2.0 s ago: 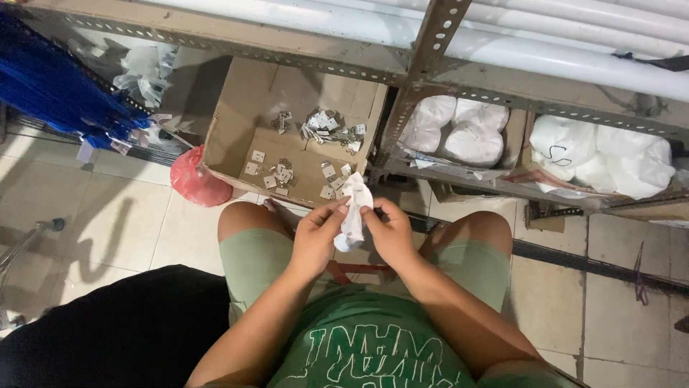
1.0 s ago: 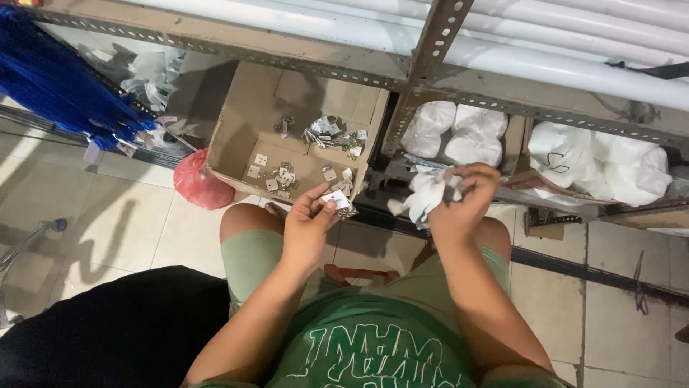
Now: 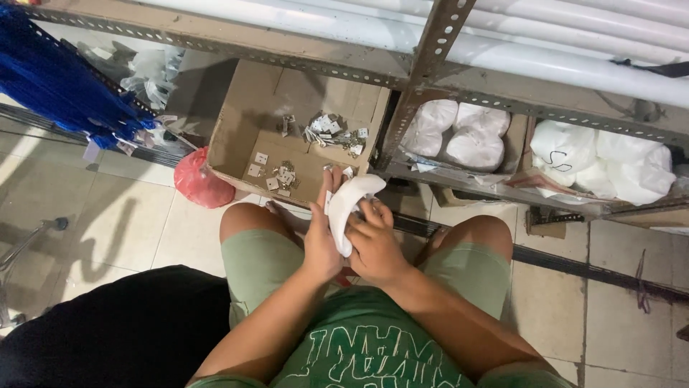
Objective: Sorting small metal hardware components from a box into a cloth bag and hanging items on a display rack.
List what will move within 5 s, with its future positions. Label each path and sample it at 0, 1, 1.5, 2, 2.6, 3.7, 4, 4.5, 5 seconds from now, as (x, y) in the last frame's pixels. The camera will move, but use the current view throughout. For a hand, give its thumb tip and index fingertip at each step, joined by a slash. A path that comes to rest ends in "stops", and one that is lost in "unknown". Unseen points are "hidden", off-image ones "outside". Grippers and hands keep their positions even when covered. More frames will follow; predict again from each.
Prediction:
white cloth: (349, 205) (350, 201) (356, 205) (393, 225) (344, 194) stops
small labelled packet of metal nuts: (328, 200) (331, 197) (327, 199) (289, 193) (283, 190) outside hidden hidden hidden
left hand: (311, 203)/(331, 172) (292, 195)/(335, 174) (316, 196)/(331, 177) (269, 188)/(281, 167) (272, 187)/(276, 165) outside unknown
right hand: (343, 236)/(344, 239) (350, 227)/(355, 226) (351, 232)/(346, 221) (424, 208)/(419, 193) (333, 212)/(337, 203) outside unknown

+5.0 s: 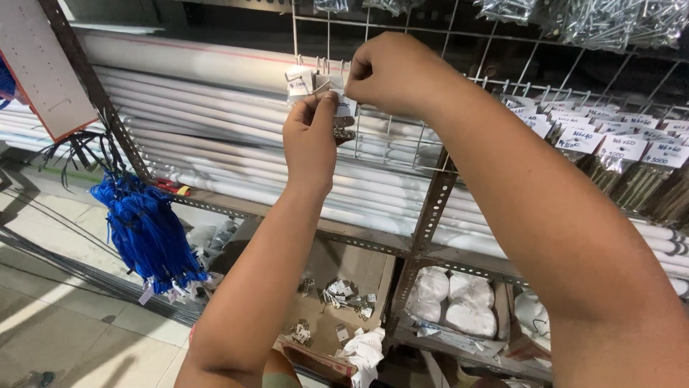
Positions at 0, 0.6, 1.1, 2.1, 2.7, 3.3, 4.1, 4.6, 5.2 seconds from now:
white cloth: (365, 351) (365, 351) (365, 351) (365, 351) (365, 351) (365, 351) (373, 344) (367, 336) (374, 336)
small labelled packet of metal nuts: (343, 116) (355, 104) (354, 96) hidden hidden hidden hidden hidden hidden
small labelled packet of metal nuts: hidden hidden hidden hidden hidden (320, 311) (342, 338) (351, 323) (356, 330)
left hand: (330, 96)/(335, 100) (346, 107)/(346, 108) (349, 115)/(344, 114) (228, 314)/(222, 322) (238, 303)/(233, 310) (315, 308)/(311, 304) (341, 339)/(334, 334) (360, 321)/(357, 319) (355, 332)/(361, 333)
right hand: (354, 91)/(356, 97) (383, 78)/(381, 90) (385, 66)/(383, 72) (310, 319)/(312, 318) (281, 334)/(276, 326) (327, 309)/(326, 304) (391, 339)/(391, 338) (386, 331)/(377, 328) (382, 342)/(380, 341)

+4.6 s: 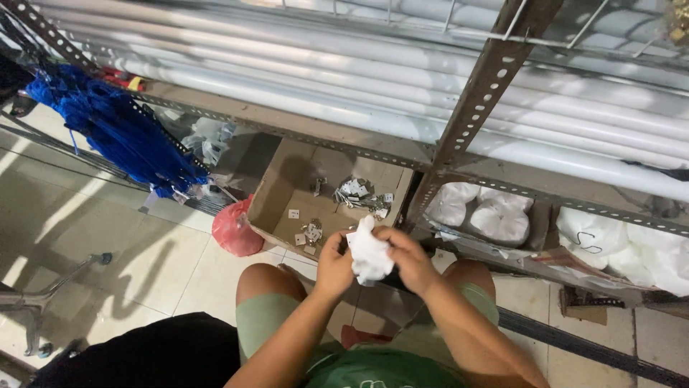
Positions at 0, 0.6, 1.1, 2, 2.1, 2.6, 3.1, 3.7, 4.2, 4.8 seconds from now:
white cloth: (369, 253) (375, 256) (428, 268) (387, 273) (384, 277) (385, 281) (383, 289) (434, 275) (412, 247) (430, 255)
small labelled packet of metal nuts: (351, 239) (357, 247) (356, 256) hidden hidden hidden hidden (355, 267) (409, 290) (367, 267)
left hand: (360, 239)/(359, 234) (354, 250)/(362, 250) (346, 251)/(353, 246) (376, 279)/(370, 264) (373, 281)/(368, 271) (372, 280)/(369, 270) (369, 277)/(365, 263) (346, 267)/(349, 261) (398, 280)/(400, 282) (359, 270)/(361, 263)
right hand: (390, 251)/(380, 246) (383, 265)/(380, 265) (434, 255)/(420, 236) (382, 279)/(383, 261) (382, 279)/(383, 264) (382, 279)/(384, 274) (390, 265)/(385, 268) (437, 266)/(428, 274) (408, 272)/(407, 270) (383, 261)/(387, 254)

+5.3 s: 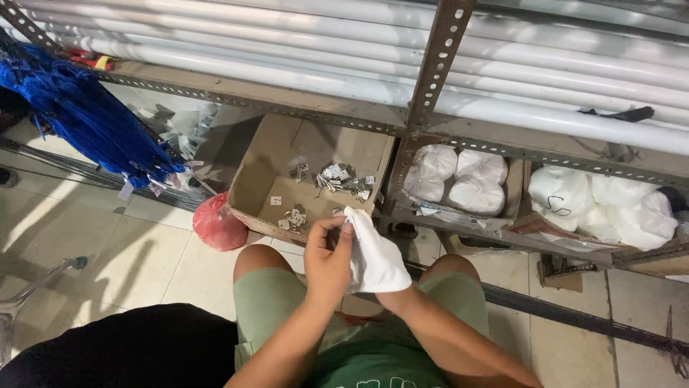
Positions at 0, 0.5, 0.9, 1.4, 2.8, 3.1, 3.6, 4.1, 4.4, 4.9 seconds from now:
white cloth: (374, 255) (362, 253) (363, 247) (353, 254) (363, 254) (379, 247) (374, 249) (381, 254) (377, 251) (368, 265)
small labelled packet of metal nuts: hidden hidden hidden hidden hidden (351, 239) (352, 242) (364, 265) (365, 262) (351, 248)
left hand: (346, 227)/(343, 223) (322, 237)/(335, 209) (310, 250)/(339, 215) (305, 238)/(328, 206) (326, 234)/(342, 217) (353, 244)/(344, 222) (346, 244)/(351, 224) (351, 258)/(354, 228) (356, 273)/(366, 241) (363, 271)/(372, 262)
right hand: (344, 209)/(350, 224) (333, 224)/(350, 226) (325, 232)/(349, 222) (320, 251)/(350, 224) (334, 296)/(362, 226) (355, 262)/(381, 226) (380, 243)/(381, 240) (370, 254)/(368, 249) (364, 256)/(368, 245) (359, 264)/(369, 240)

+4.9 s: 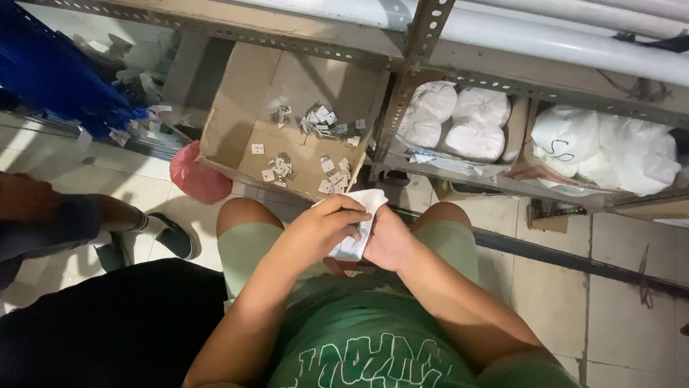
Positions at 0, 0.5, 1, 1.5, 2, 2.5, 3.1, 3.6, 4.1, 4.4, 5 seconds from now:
white cloth: (361, 219) (371, 203) (343, 214) (346, 206) (361, 206) (350, 205) (365, 193) (360, 195) (358, 195) (355, 194) (337, 169)
small labelled packet of metal nuts: (342, 202) (326, 187) (323, 189) (320, 190) (317, 191) (325, 189) (334, 188) (343, 189) (339, 190) (336, 199) (280, 163)
left hand: (355, 227)/(365, 217) (330, 188)/(326, 175) (323, 189)/(330, 187) (333, 189)/(337, 187) (314, 182)/(321, 181) (325, 188)/(332, 177) (336, 193)/(332, 186) (340, 193)/(340, 184) (336, 193)/(335, 180) (341, 199)/(339, 192) (270, 166)/(271, 165)
right hand: (351, 218)/(361, 191) (358, 227)/(369, 183) (341, 246)/(339, 182) (340, 235)/(346, 175) (338, 220)/(343, 200) (336, 228)/(346, 169) (378, 190)/(370, 177) (360, 192)/(352, 190) (347, 195)/(352, 177) (359, 184)/(351, 187) (330, 163)/(332, 150)

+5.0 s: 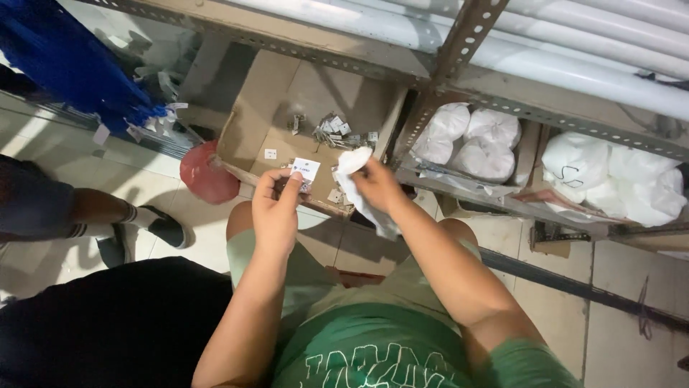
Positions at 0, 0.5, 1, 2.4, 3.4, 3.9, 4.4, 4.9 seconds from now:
white cloth: (356, 183) (354, 201) (342, 237) hidden hidden hidden hidden hidden
small labelled packet of metal nuts: (304, 175) (302, 162) (278, 48) hidden outside outside hidden hidden
left hand: (294, 177)/(294, 175) (294, 164)/(292, 163) (272, 52)/(265, 41) unknown
right hand: (349, 176)/(351, 164) (340, 176)/(336, 163) (292, 34)/(289, 20) unknown

